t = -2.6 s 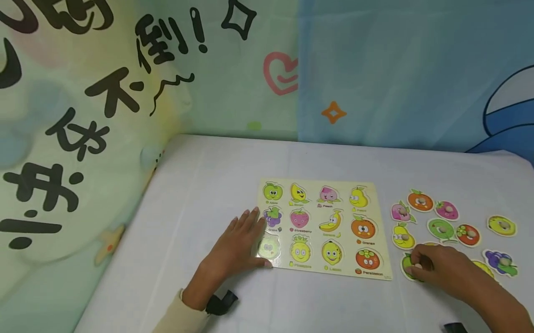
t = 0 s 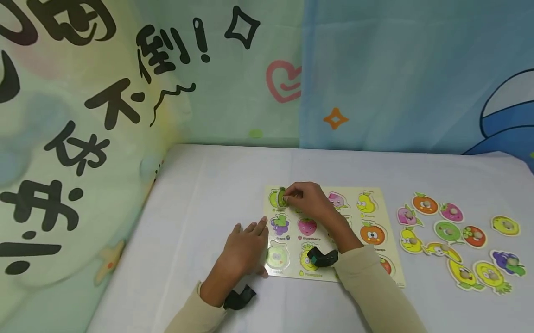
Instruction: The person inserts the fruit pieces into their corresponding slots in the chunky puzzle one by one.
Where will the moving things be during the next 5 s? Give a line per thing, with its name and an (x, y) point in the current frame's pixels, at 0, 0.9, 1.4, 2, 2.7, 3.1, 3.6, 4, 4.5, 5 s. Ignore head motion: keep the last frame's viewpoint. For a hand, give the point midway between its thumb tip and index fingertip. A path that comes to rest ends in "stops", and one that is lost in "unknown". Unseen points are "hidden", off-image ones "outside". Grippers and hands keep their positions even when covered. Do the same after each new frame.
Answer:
yellow mango puzzle piece: (463, 275) (463, 275) (463, 275) (463, 275) (463, 275) (463, 275) (463, 275) (463, 267) (458, 265) (439, 239)
right hand: (295, 196) (289, 195) (299, 199) (331, 200) (372, 211) (399, 224) (458, 251) (469, 269) (461, 270) (441, 243)

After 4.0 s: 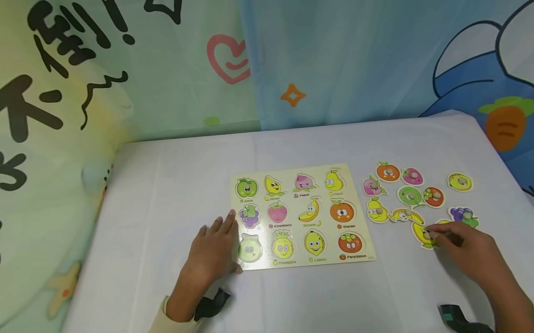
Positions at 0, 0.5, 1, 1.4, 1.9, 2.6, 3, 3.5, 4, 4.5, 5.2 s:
yellow mango puzzle piece: (424, 236) (419, 235) (399, 214) (377, 197) (338, 189) (296, 184) (281, 183) (273, 184) stops
right hand: (432, 232) (424, 234) (406, 212) (385, 198) (347, 189) (307, 185) (294, 184) (287, 183) (286, 181) (283, 184) (282, 184)

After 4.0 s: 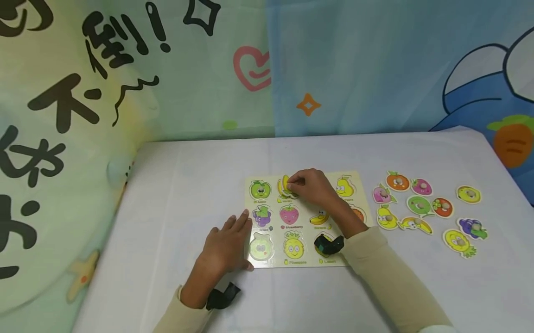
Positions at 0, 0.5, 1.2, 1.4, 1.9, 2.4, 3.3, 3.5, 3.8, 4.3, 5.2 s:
pink peach puzzle piece: (382, 195) (382, 195) (382, 195) (382, 195) (382, 195) (382, 195) (382, 195) (382, 196) (382, 192) (370, 183) (331, 181)
right hand: (298, 185) (295, 187) (294, 187) (295, 187) (317, 177) (338, 182) (385, 194) (387, 195) (388, 189) (376, 182) (339, 183)

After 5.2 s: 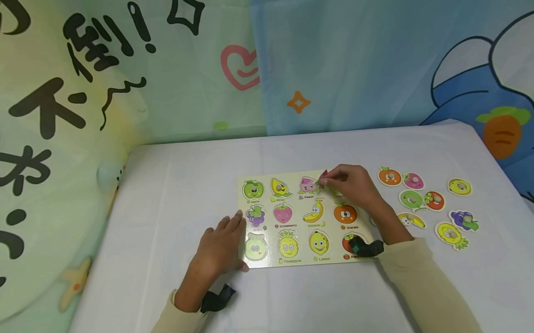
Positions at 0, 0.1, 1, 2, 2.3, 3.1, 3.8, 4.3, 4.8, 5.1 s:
pink peach puzzle piece: (324, 179) (322, 179) (307, 183) stops
yellow pear puzzle piece: (380, 215) (380, 215) (380, 215) (380, 215) (380, 215) (380, 215) (380, 215) (379, 213) (369, 197) (355, 192)
right hand: (332, 180) (330, 181) (316, 183) (326, 181) (348, 177) (382, 194) (386, 210) (386, 213) (378, 197) (367, 186)

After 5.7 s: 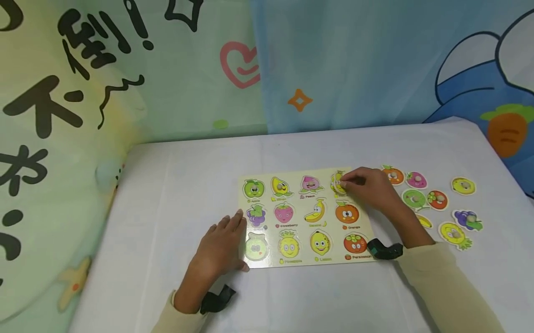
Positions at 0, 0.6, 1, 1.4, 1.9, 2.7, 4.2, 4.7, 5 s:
purple grapes puzzle piece: (467, 219) (467, 219) (467, 219) (467, 219) (467, 219) (464, 218) (439, 197) (400, 184) (369, 187)
right hand: (350, 181) (348, 180) (350, 182) (360, 191) (390, 194) (474, 213) (448, 195) (409, 182) (377, 185)

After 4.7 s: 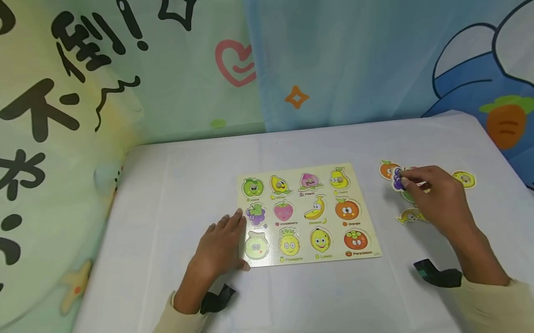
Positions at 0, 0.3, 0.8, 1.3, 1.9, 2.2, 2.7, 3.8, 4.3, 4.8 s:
purple grapes puzzle piece: (399, 179) (368, 183) (330, 187) (298, 192) (262, 211) (257, 213) stops
right hand: (408, 177) (376, 181) (340, 184) (308, 191) (274, 207) (270, 209) (265, 211) (272, 209) (299, 193) (332, 187)

